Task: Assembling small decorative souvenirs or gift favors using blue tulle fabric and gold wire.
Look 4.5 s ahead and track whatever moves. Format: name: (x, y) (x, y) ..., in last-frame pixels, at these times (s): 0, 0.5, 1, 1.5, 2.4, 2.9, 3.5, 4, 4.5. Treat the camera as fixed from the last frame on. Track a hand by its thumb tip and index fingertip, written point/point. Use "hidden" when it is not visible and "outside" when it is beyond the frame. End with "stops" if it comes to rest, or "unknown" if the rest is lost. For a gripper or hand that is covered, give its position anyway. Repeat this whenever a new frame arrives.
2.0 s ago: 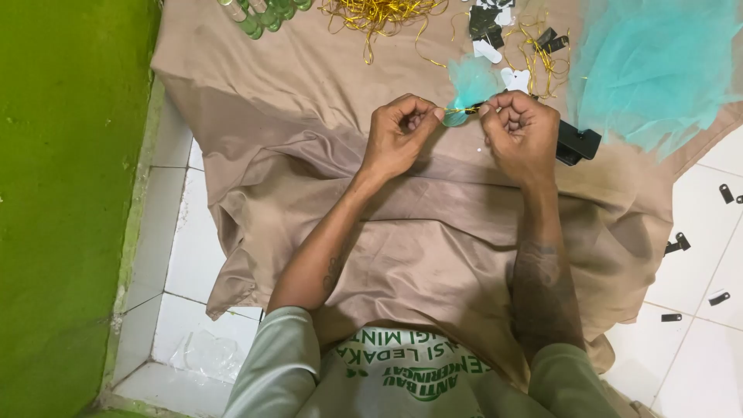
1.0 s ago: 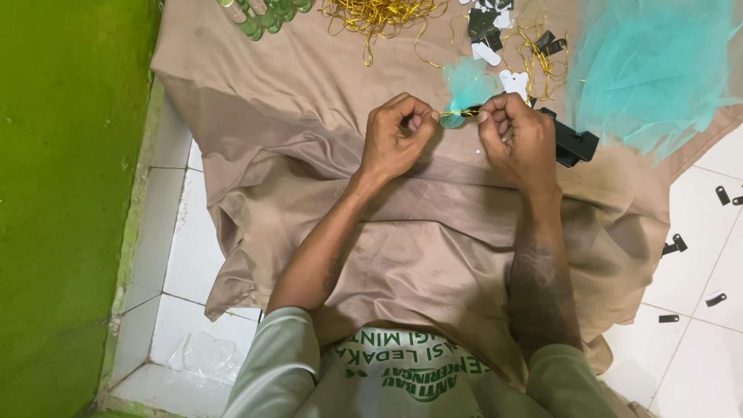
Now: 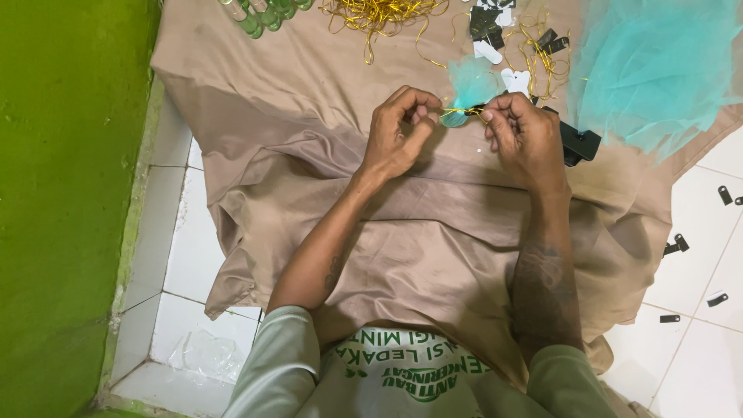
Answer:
left hand: (435, 117)/(438, 109) (442, 106)/(444, 112) (434, 99)/(439, 109) (434, 100)/(436, 111) (463, 120)/(462, 92) (465, 114)/(466, 94) (464, 112)/(467, 93) (461, 112)/(466, 94) (461, 116)/(460, 89)
right hand: (486, 111)/(486, 118) (485, 114)/(484, 119) (488, 112)/(488, 122) (487, 118)/(493, 122) (489, 108)/(487, 114) (493, 106)/(491, 110) (485, 117)/(483, 111) (490, 116)/(485, 116) (498, 123)/(501, 104)

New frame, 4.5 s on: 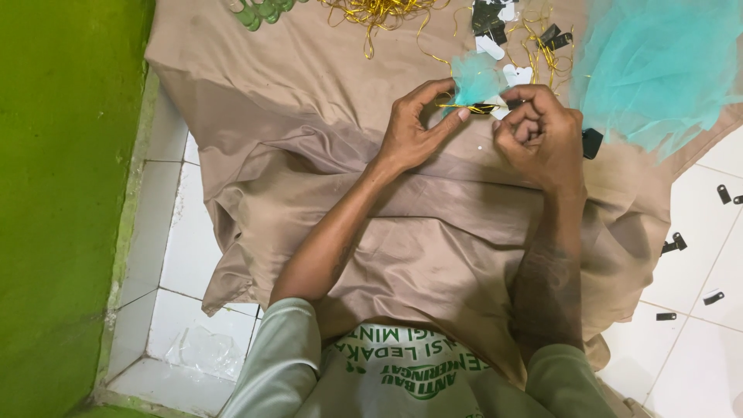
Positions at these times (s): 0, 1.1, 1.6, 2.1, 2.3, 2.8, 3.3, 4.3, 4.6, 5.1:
left hand: (463, 113)/(462, 85) (459, 110)/(465, 90) (459, 110)/(465, 89) (461, 110)/(466, 91) (458, 109)/(462, 92) (460, 109)/(461, 92) (455, 117)/(458, 88) (441, 107)/(443, 110) (440, 106)/(443, 109) (413, 110)/(418, 108)
right hand: (500, 120)/(503, 102) (502, 111)/(508, 109) (482, 122)/(485, 114) (480, 118)/(482, 120) (487, 116)/(487, 122) (496, 120)/(500, 130) (502, 131)/(499, 125) (459, 117)/(497, 79) (458, 111)/(507, 61) (458, 114)/(508, 64)

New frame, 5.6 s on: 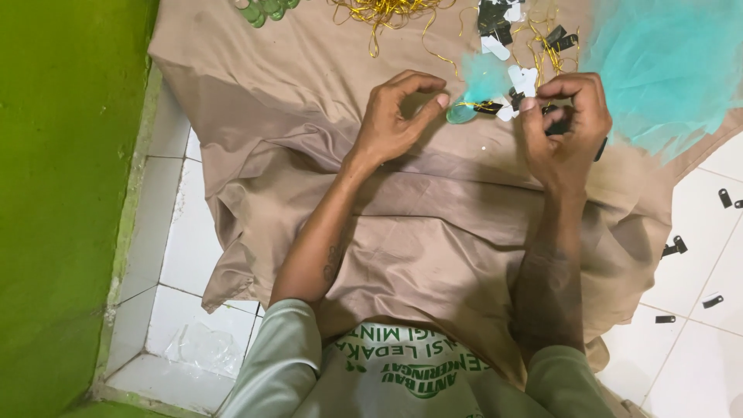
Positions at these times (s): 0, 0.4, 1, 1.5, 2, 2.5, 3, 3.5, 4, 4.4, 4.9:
left hand: (447, 98)/(448, 88) (456, 104)/(461, 93) (455, 101)/(455, 105) (455, 101)/(456, 105) (452, 101)/(447, 112) (451, 104)/(444, 113) (454, 107)/(454, 114) (450, 104)/(451, 113) (451, 104)/(449, 112) (442, 101)/(454, 97) (436, 119)/(444, 112)
right hand: (536, 98)/(544, 94) (490, 108)/(494, 104) (490, 111)/(488, 108) (488, 109)/(490, 110) (496, 109)/(497, 120) (495, 108)/(492, 120) (488, 108)/(488, 103) (489, 104)/(493, 109) (495, 102)/(494, 113) (492, 121)/(507, 81) (470, 113)/(490, 116)

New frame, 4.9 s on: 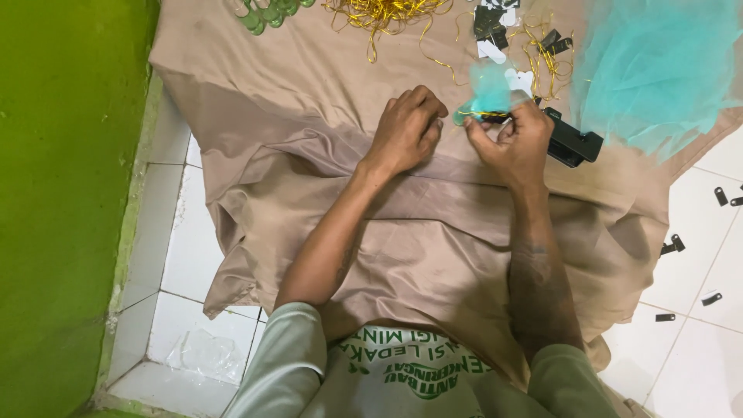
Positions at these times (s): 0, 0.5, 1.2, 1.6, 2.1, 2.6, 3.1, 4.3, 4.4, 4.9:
teal tulle-wrapped bottle with gold tie and black tag: (488, 95) outside outside outside outside stops
sheet of teal tulle: hidden hidden hidden hidden (734, 57) outside (463, 85) (447, 105) (445, 109) (431, 110)
left hand: (435, 124)/(443, 117) (441, 123)/(440, 117) (441, 130)/(442, 119) (446, 129)/(444, 120) (457, 130)/(462, 122) (447, 105)/(444, 109) (451, 79)/(453, 83) (435, 130)/(434, 78) (427, 146)/(429, 79) (258, 13)/outside
right hand: (468, 117)/(489, 120) outside outside (597, 88)/(644, 76) outside outside (422, 167)/(436, 150) (452, 133)/(452, 100) (443, 142)/(456, 91) (463, 154)/(507, 57)

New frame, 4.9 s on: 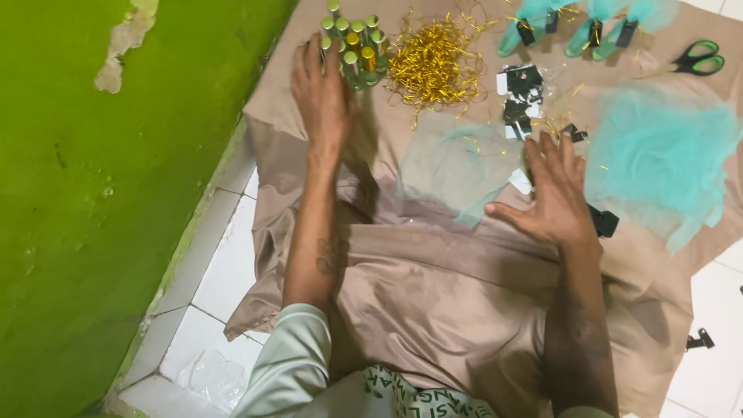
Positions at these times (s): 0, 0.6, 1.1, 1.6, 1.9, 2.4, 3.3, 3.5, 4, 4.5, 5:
sheet of teal tulle: (459, 168) (459, 168) (459, 168) (459, 168) (459, 168) (471, 163) (481, 148) (480, 154) (491, 165) (480, 185) (479, 153)
small glass bottle with pale gold cap: (317, 82) (310, 86) (473, 150) (470, 153) (471, 152) (471, 152) (471, 152) (471, 152) (470, 171) hidden hidden
left hand: (333, 85)/(333, 39) (305, 86)/(311, 61) (477, 147)/(491, 134) (480, 160)/(491, 135) (437, 134)/(411, 122) (447, 140)/(441, 137) (482, 163)/(479, 158) (441, 148)/(442, 143) (479, 176)/(487, 167) (474, 162)/(475, 175) (480, 150)/(481, 162)
right hand: (485, 209)/(528, 136) (535, 180)/(562, 134) (501, 181)/(505, 164) (504, 178)/(520, 156) (495, 174)/(521, 158) (517, 165)/(507, 152) (476, 172)/(478, 156) (484, 169)/(482, 161) (484, 175)/(484, 167) (522, 165)/(544, 147) (477, 176)/(477, 170)

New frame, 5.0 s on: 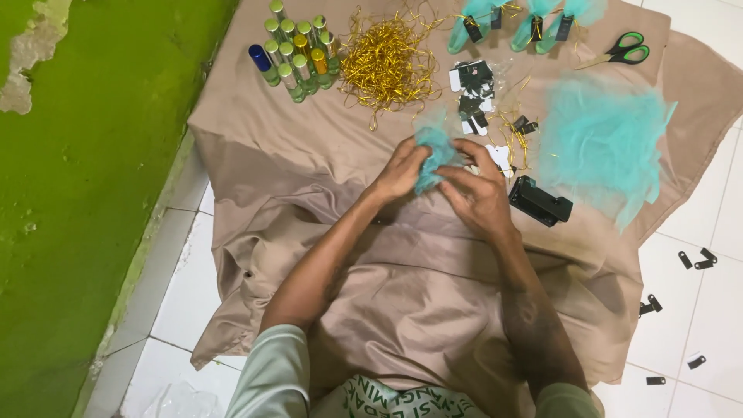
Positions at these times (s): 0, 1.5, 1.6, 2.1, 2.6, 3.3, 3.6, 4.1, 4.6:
sheet of teal tulle: (435, 156) (439, 168) (440, 169) (449, 175) (456, 174) (451, 164) (443, 151) (448, 162) (451, 178)
left hand: (436, 152)/(439, 163) (431, 144)/(440, 168) (427, 147)/(436, 166) (461, 214)/(463, 178) (459, 204)/(457, 171) (459, 192)/(453, 164) (454, 173)/(452, 150) (434, 144)/(440, 116) (431, 148)/(460, 133)
right hand: (436, 178)/(436, 172) (440, 175)/(442, 174) (442, 173)/(444, 174) (455, 172)/(448, 166) (440, 186)/(452, 176) (454, 170)/(457, 170) (503, 145)/(511, 142) (436, 177)/(443, 176) (464, 165)/(474, 160)

